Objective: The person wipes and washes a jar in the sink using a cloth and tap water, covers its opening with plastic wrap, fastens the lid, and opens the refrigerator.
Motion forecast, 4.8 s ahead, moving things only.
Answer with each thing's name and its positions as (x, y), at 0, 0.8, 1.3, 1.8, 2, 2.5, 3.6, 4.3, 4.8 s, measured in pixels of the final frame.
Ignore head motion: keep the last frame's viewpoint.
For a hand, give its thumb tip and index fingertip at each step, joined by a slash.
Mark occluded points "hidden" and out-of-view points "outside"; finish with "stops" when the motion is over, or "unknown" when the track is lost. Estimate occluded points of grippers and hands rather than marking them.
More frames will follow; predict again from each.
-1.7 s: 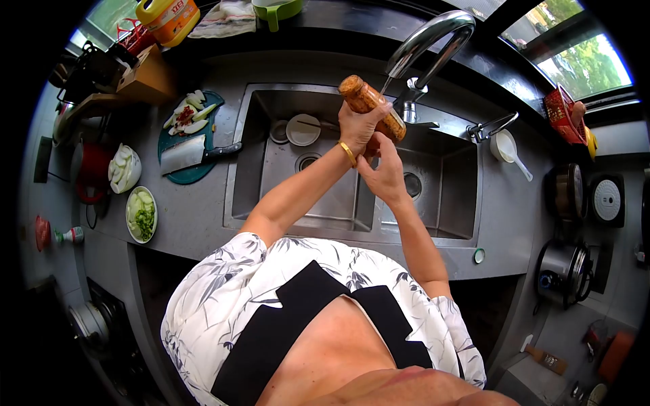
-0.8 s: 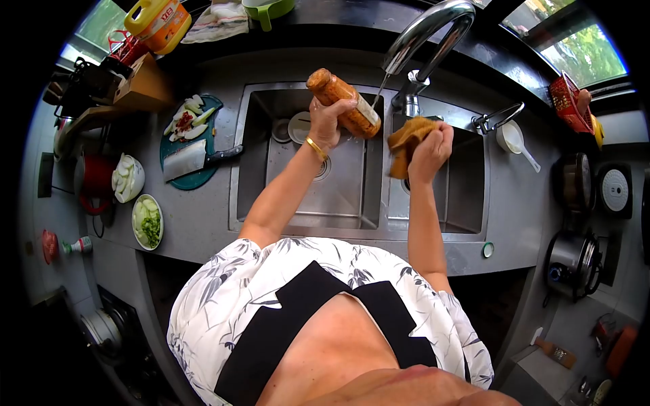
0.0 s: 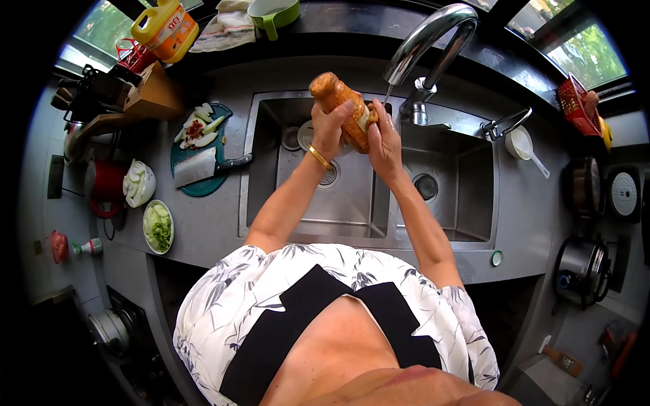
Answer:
glass jar of orange sauce: (345, 112) (360, 129) (369, 138) (354, 112) (350, 104) (331, 97) (346, 116) (362, 142) (364, 149)
brown dishcloth: (373, 116) (366, 96) (392, 142) (364, 168) (367, 143) (368, 104) (382, 115) (375, 114) (389, 158)
left hand: (349, 103)/(351, 93) (354, 120)/(363, 93) (374, 131)/(375, 105) (341, 93)/(362, 87) (353, 106)/(344, 89) (336, 105)/(333, 82) (332, 108)/(356, 97) (373, 147)/(368, 113) (372, 162)/(373, 122)
right hand: (373, 125)/(375, 102) (357, 104)/(364, 80) (373, 87)/(356, 95) (357, 151)/(366, 112) (350, 144)/(366, 105) (366, 107)/(367, 85) (384, 121)/(393, 93) (370, 113)/(366, 93) (383, 102)/(365, 107)

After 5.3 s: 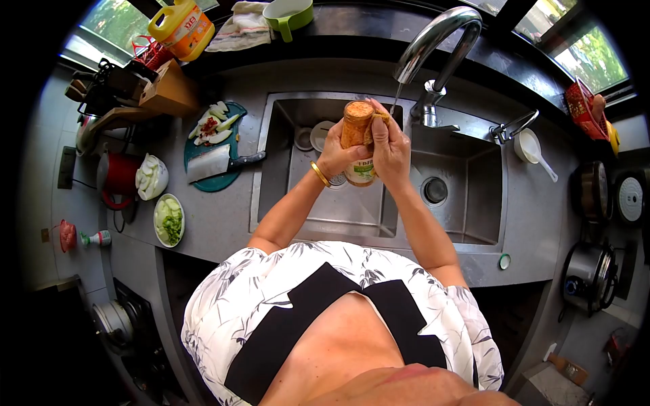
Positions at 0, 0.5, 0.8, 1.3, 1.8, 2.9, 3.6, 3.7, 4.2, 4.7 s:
glass jar of orange sauce: (357, 142) (362, 147) (347, 118) (371, 103) (369, 113) (359, 115) (371, 126) (369, 127) (370, 137) (364, 132)
brown dishcloth: (376, 124) (391, 161) (362, 176) (368, 154) (406, 134) (378, 108) (387, 104) (386, 104) (392, 159) (384, 121)
left hand: (368, 150)/(369, 117) (362, 150)/(373, 124) (335, 117)/(359, 99) (358, 95)/(365, 86) (359, 100)/(370, 96) (346, 102)/(364, 92) (371, 118)/(371, 100) (370, 122)/(369, 104) (371, 139)/(373, 114) (370, 132)/(369, 110)
right hand: (377, 118)/(371, 102) (376, 102)/(364, 118) (382, 129)/(365, 127) (400, 120)/(391, 117) (417, 123)/(418, 112) (368, 114)/(390, 86) (371, 106)/(389, 81) (371, 107)/(385, 85) (395, 91)/(374, 100) (371, 121)/(390, 98)

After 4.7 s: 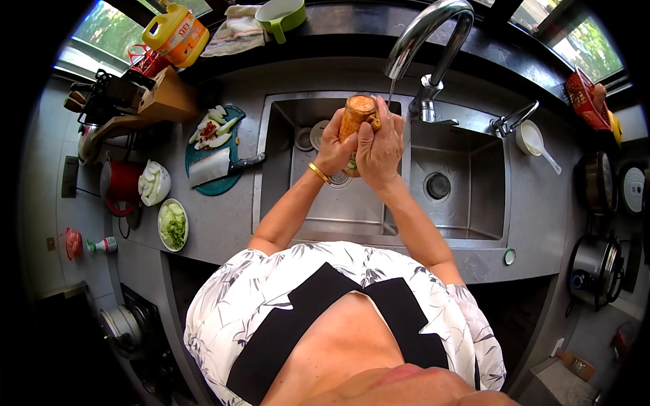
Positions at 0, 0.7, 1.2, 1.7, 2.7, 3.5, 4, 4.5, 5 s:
glass jar of orange sauce: (356, 132) (360, 147) (356, 143) (349, 138) (352, 140) (370, 107) (364, 105) (355, 103) (353, 116)
brown dishcloth: (375, 121) (383, 156) (374, 121) (369, 120) (372, 115) (377, 162) (388, 130) (361, 109) (368, 121)
left hand: (363, 132)/(361, 110) (356, 147)/(365, 117) (353, 136)/(358, 112) (355, 135)/(349, 116) (356, 133)/(350, 117) (353, 94)/(369, 84) (350, 88)/(362, 83) (348, 100)/(361, 93) (341, 104)/(356, 98)
right hand: (361, 121)/(379, 98) (388, 85)/(348, 110) (355, 129)/(354, 105) (348, 119)/(352, 97) (361, 113)/(352, 98) (398, 115)/(387, 105) (390, 118)/(398, 106) (359, 101)/(366, 80) (369, 122)/(377, 99)

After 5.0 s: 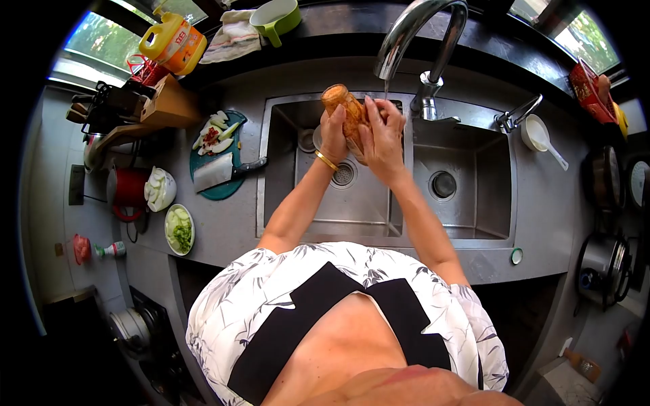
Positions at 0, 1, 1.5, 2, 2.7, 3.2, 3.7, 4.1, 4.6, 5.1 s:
glass jar of orange sauce: (348, 119) (357, 127) (357, 127) (351, 127) (349, 131) (349, 135) (346, 137) (347, 138) (348, 132) (354, 131)
brown dishcloth: (363, 124) (366, 108) (363, 101) (380, 133) (382, 160) (379, 162) (376, 164) (378, 167) (377, 162) (379, 160)
left hand: (335, 107)/(351, 100) (350, 112)/(358, 100) (348, 107)/(357, 96) (327, 106)/(354, 103) (322, 105)/(357, 106) (332, 118)/(357, 114) (328, 120)/(352, 114) (327, 118)/(354, 112) (326, 111)/(356, 107) (347, 107)/(356, 103)
right hand: (363, 125)/(370, 101) (367, 96)/(373, 98) (366, 86)/(374, 91) (367, 126)/(375, 122) (357, 111)/(371, 121) (358, 125)/(372, 124) (357, 130)/(369, 125) (360, 134)/(371, 127) (361, 124)/(371, 120) (361, 121)/(372, 120)

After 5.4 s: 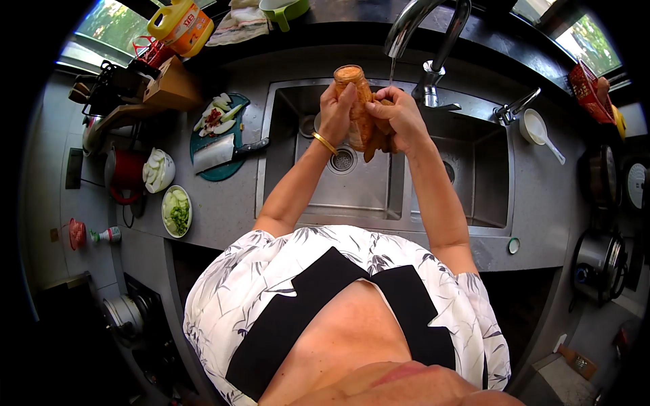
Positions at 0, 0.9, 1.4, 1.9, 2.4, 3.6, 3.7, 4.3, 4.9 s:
glass jar of orange sauce: (356, 109) (357, 109) (358, 107) (370, 103) (360, 109) (358, 97) (357, 96) (355, 93) (369, 88)
brown dishcloth: (379, 136) (379, 133) (382, 130) (388, 115) (367, 96) (381, 143) (380, 143) (372, 140) (386, 131)
left hand: (353, 85)/(359, 82) (355, 88)/(360, 81) (355, 90)/(360, 82) (359, 81)/(369, 77) (348, 87)/(365, 85) (318, 71)/(359, 72) (317, 71)/(357, 71) (311, 75)/(346, 68) (334, 70)/(356, 67)
right hand: (364, 98)/(374, 98) (364, 95)/(376, 98) (370, 90)/(378, 97) (400, 96)/(404, 94) (371, 87)/(379, 93) (398, 121)/(385, 108) (398, 121)/(385, 108) (395, 113)/(387, 100) (403, 105)/(401, 98)

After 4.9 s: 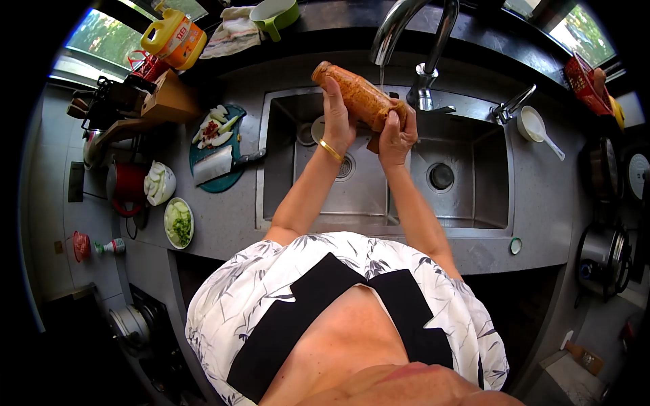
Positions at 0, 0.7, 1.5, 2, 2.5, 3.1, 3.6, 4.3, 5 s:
glass jar of orange sauce: (359, 96) (350, 97) (364, 128) (353, 124) (345, 126) (342, 133) (341, 142) (326, 133) (328, 138)
brown dishcloth: (378, 138) (382, 106) (379, 94) (378, 125) (360, 94) (379, 152) (364, 124) (363, 145) (361, 146)
left hand: (323, 81)/(345, 75) (320, 77)/(354, 73) (350, 104)/(368, 91) (347, 107)/(354, 93) (317, 99)/(345, 94) (340, 122)/(343, 101) (316, 122)/(348, 116) (291, 102)/(331, 97) (311, 119)/(330, 99)
right hand: (394, 111)/(392, 104) (383, 111)/(382, 88) (365, 98)/(367, 86) (360, 81)/(361, 87) (357, 94)/(364, 91) (353, 96)/(357, 99) (365, 103)/(366, 102) (331, 112)/(334, 103) (338, 102)/(334, 102)

